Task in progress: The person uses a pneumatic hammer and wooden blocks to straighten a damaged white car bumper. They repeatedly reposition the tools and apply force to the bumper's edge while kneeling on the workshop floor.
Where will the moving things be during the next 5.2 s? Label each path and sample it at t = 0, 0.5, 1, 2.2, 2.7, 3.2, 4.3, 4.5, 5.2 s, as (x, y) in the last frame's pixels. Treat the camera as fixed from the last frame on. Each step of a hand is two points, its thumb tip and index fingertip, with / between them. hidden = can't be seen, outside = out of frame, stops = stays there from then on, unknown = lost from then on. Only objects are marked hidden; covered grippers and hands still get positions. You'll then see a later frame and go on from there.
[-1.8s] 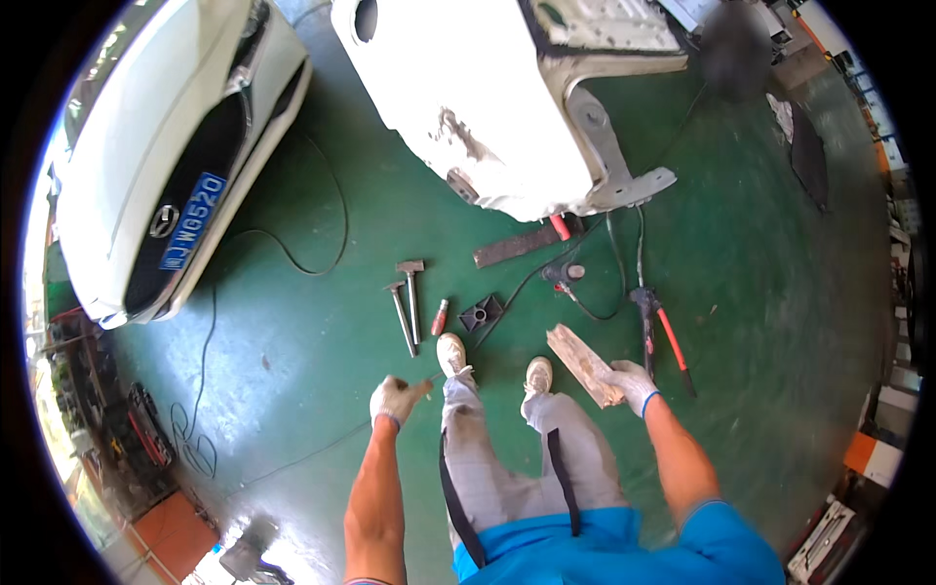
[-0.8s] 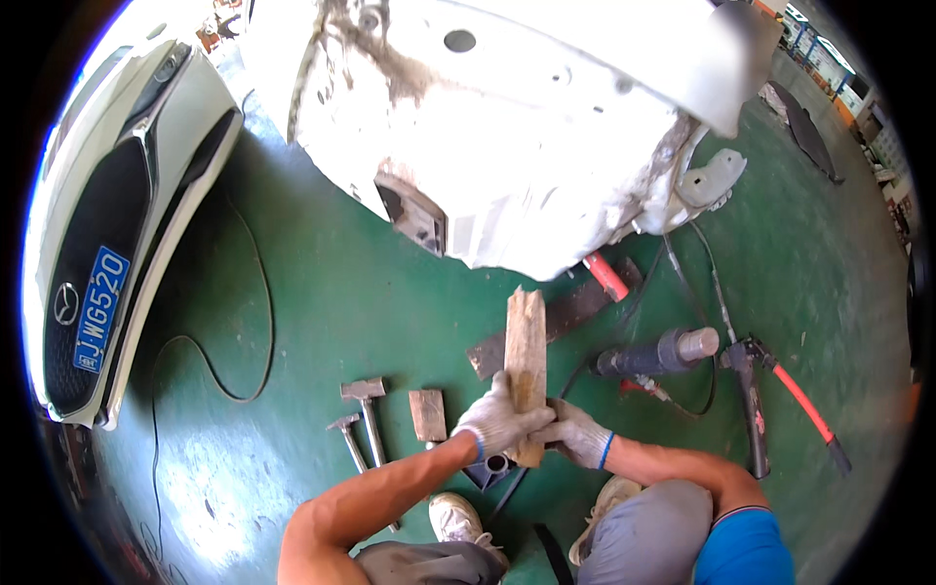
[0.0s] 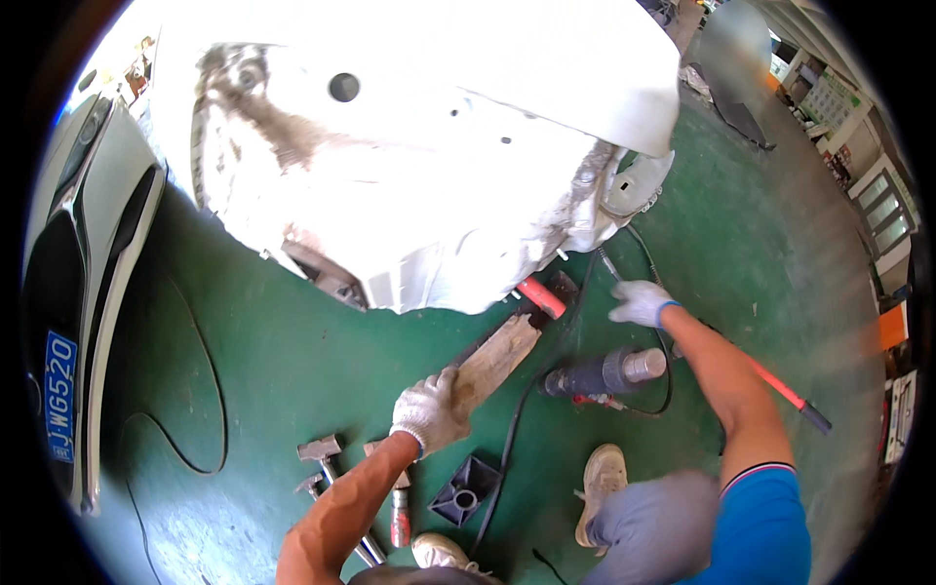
long wooden plank: (483, 371) (486, 357) (501, 337) (509, 331) (524, 318) stops
left hand: (463, 417)/(450, 369) (446, 417)/(437, 370) (467, 391)/(460, 346) (482, 382)/(468, 340) (506, 359)/(490, 319) (508, 360)/(478, 315) (498, 328)/(484, 318) (495, 334)/(484, 324) (479, 384)/(460, 342)
right hand: (615, 316)/(618, 295) (537, 323)/(546, 302) (542, 316)/(549, 302) (538, 320)/(546, 303) (540, 325)/(546, 307) (537, 327)/(547, 310) (543, 332)/(547, 306) (544, 332)/(551, 313) (554, 321)/(552, 292)

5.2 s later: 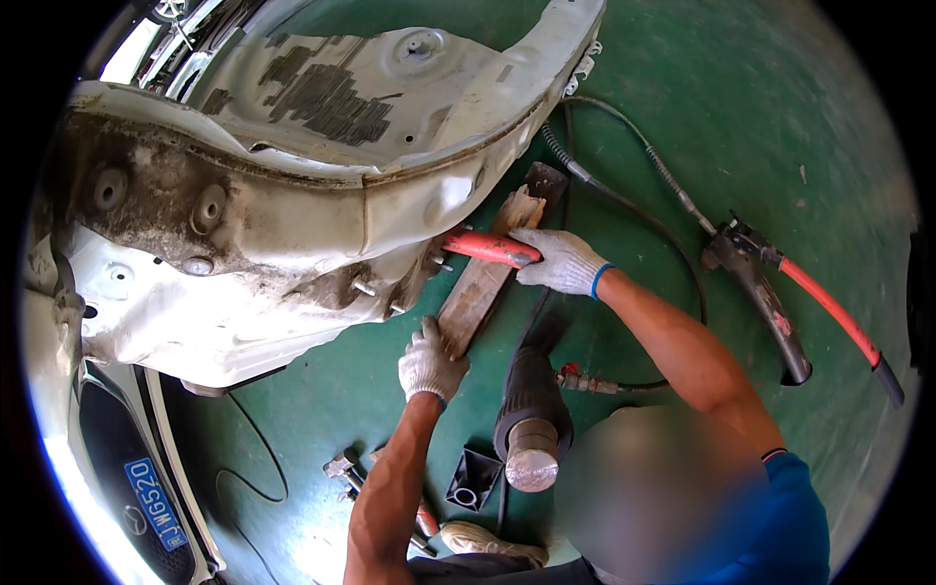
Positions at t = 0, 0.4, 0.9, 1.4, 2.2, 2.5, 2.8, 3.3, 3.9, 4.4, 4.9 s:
long wooden plank: (484, 278) (490, 275) (492, 266) (486, 266) (485, 268) (485, 267) (506, 239) stops
black hydraulic ram: (532, 411) (532, 411) (532, 411) (532, 411) (532, 411) (532, 411) (532, 411) (535, 406) (542, 405) (525, 388) (384, 428)
left hand: (463, 363)/(428, 324) (471, 360)/(424, 317) (478, 350)/(431, 309) (477, 349)/(426, 302) (478, 350)/(432, 309) (478, 351)/(429, 306) (465, 368)/(427, 311) (543, 430)/(513, 338) (462, 468)/(415, 378) (565, 403)/(524, 352) (459, 417)/(383, 344)
right hand: (521, 273)/(516, 230) (519, 275)/(519, 235) (511, 278)/(512, 245) (512, 276)/(514, 231) (506, 276)/(514, 238) (508, 278)/(515, 234) (551, 278)/(556, 233) (582, 387)/(579, 351) (576, 407)/(583, 398) (565, 398)/(575, 397) (507, 414)/(530, 402)

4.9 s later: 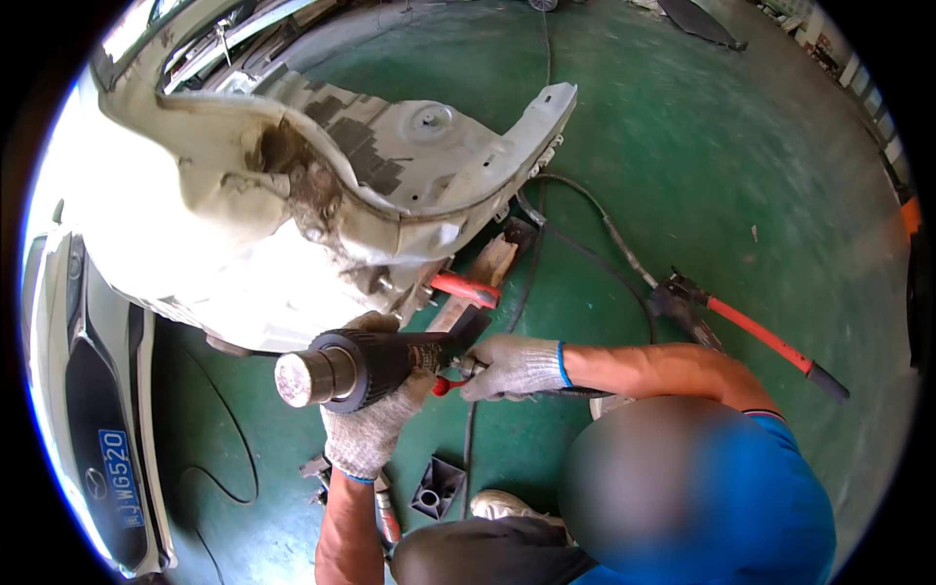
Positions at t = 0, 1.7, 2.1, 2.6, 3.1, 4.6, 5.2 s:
black hydraulic ram: (383, 361) (384, 331) (386, 330) (388, 330) (399, 322) (422, 309) (407, 334)
left hand: (429, 377)/(386, 323) (430, 324)/(388, 303) (423, 334)/(378, 310) (412, 335)/(369, 309) (437, 314)/(384, 292) (414, 296)/(370, 297) (391, 303)/(362, 300)
right hand: (464, 399)/(482, 395) (469, 353)/(486, 348) (484, 346)/(486, 349) (482, 353)/(499, 354) (497, 350)/(499, 354) (505, 303)/(484, 276) (495, 327)/(507, 308)

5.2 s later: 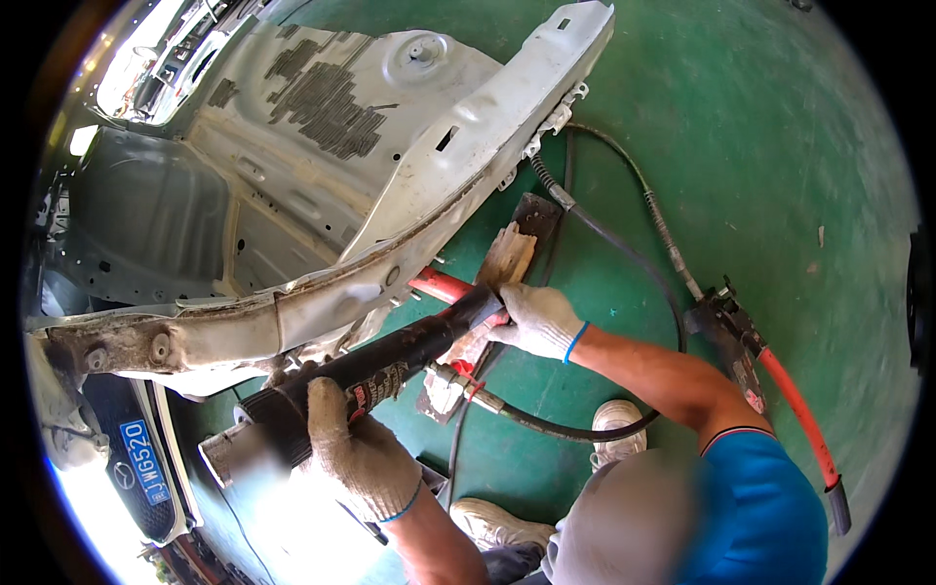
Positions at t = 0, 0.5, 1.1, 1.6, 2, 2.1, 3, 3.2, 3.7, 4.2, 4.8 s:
black hydraulic ram: (363, 373) (347, 379) (352, 373) (331, 375) (333, 374) (328, 377) (341, 376) (334, 372) (342, 366) (342, 347) (414, 261)
left hand: (308, 390)/(286, 367) (286, 390)/(278, 365) (295, 367)/(279, 353) (304, 352)/(275, 338) (349, 366)/(299, 350) (354, 371)/(312, 351) (366, 406)/(334, 371) (361, 403)/(341, 373) (363, 398)/(343, 367) (373, 382)/(330, 348) (356, 413)/(313, 360)
right hand: (491, 330)/(508, 307) (492, 331)/(508, 307) (494, 332)/(504, 298) (477, 386)/(491, 393) (470, 390)/(474, 373) (468, 390)/(472, 373) (472, 386)/(476, 357) (472, 383)/(476, 359) (472, 398)/(473, 365) (434, 368)/(419, 300) (418, 334)/(411, 298)

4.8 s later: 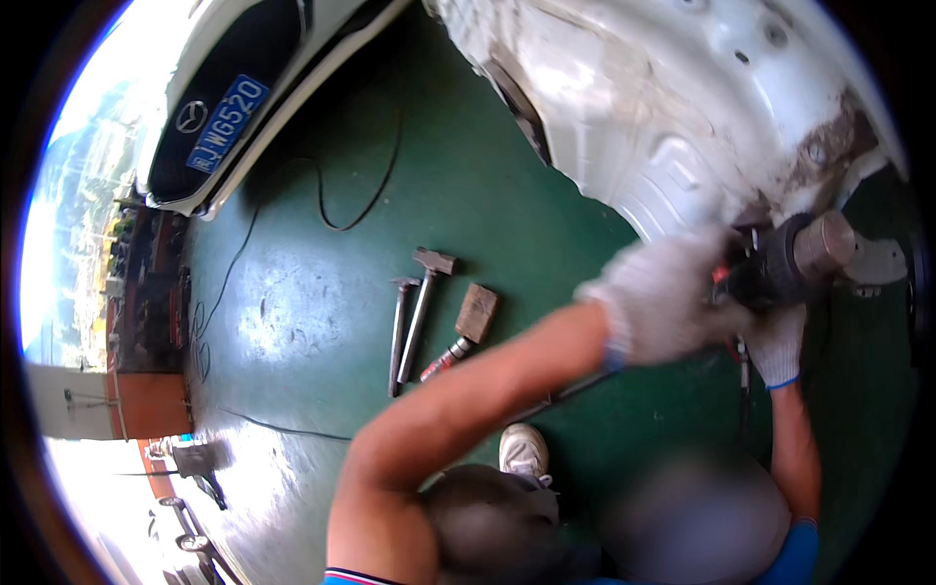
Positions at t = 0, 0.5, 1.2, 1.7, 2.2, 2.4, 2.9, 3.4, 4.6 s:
black hydraulic ram: (782, 263) (785, 277) (781, 271) (780, 270) (765, 259) (764, 258) (783, 260) (783, 258) (744, 262)
left hand: (725, 310)/(711, 236) (449, 358)/(431, 340) (453, 368)/(445, 350) (475, 379)/(479, 350) (488, 395)/(496, 366) (494, 403)/(497, 366) (506, 404)/(502, 363) (517, 405)/(516, 357) (528, 393)/(514, 366)
right hand: (732, 297)/(743, 272) (735, 304)/(744, 284) (726, 299)/(736, 287) (724, 306)/(741, 291) (717, 306)/(742, 278) (717, 303)/(741, 280) (728, 303)/(741, 288) (728, 304)/(741, 291) (714, 300)/(740, 280)

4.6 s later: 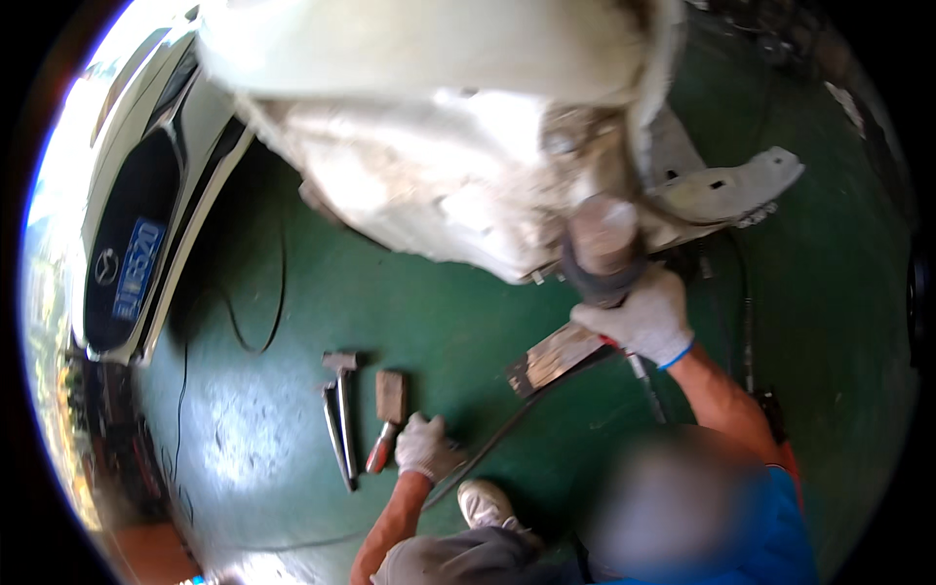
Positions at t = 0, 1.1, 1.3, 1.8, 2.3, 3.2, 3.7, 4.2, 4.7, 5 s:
black hydraulic ram: (603, 260) (556, 292) (568, 297) (553, 303) (563, 305) (582, 300) (592, 297) (556, 296) stops
black gridded base plate: (446, 450) (435, 278) (513, 252) (536, 224) (461, 247) (537, 238) (555, 261) (464, 294) (486, 277) (474, 273)
left hand: (462, 451)/(441, 431) (252, 489)/(253, 314) (359, 494)/(318, 271) (451, 489)/(370, 268) (394, 437)/(348, 312) (521, 407)/(469, 179) (558, 290)/(497, 157) (406, 205)/(392, 167) (430, 172)/(416, 117) (386, 189)/(368, 137)
right hand: (583, 309)/(607, 278) (569, 316)/(590, 278) (571, 317)/(590, 278) (571, 322)/(587, 284) (572, 322)/(585, 285) (573, 318)/(584, 280) (576, 310)/(585, 277) (572, 313)/(584, 279) stops

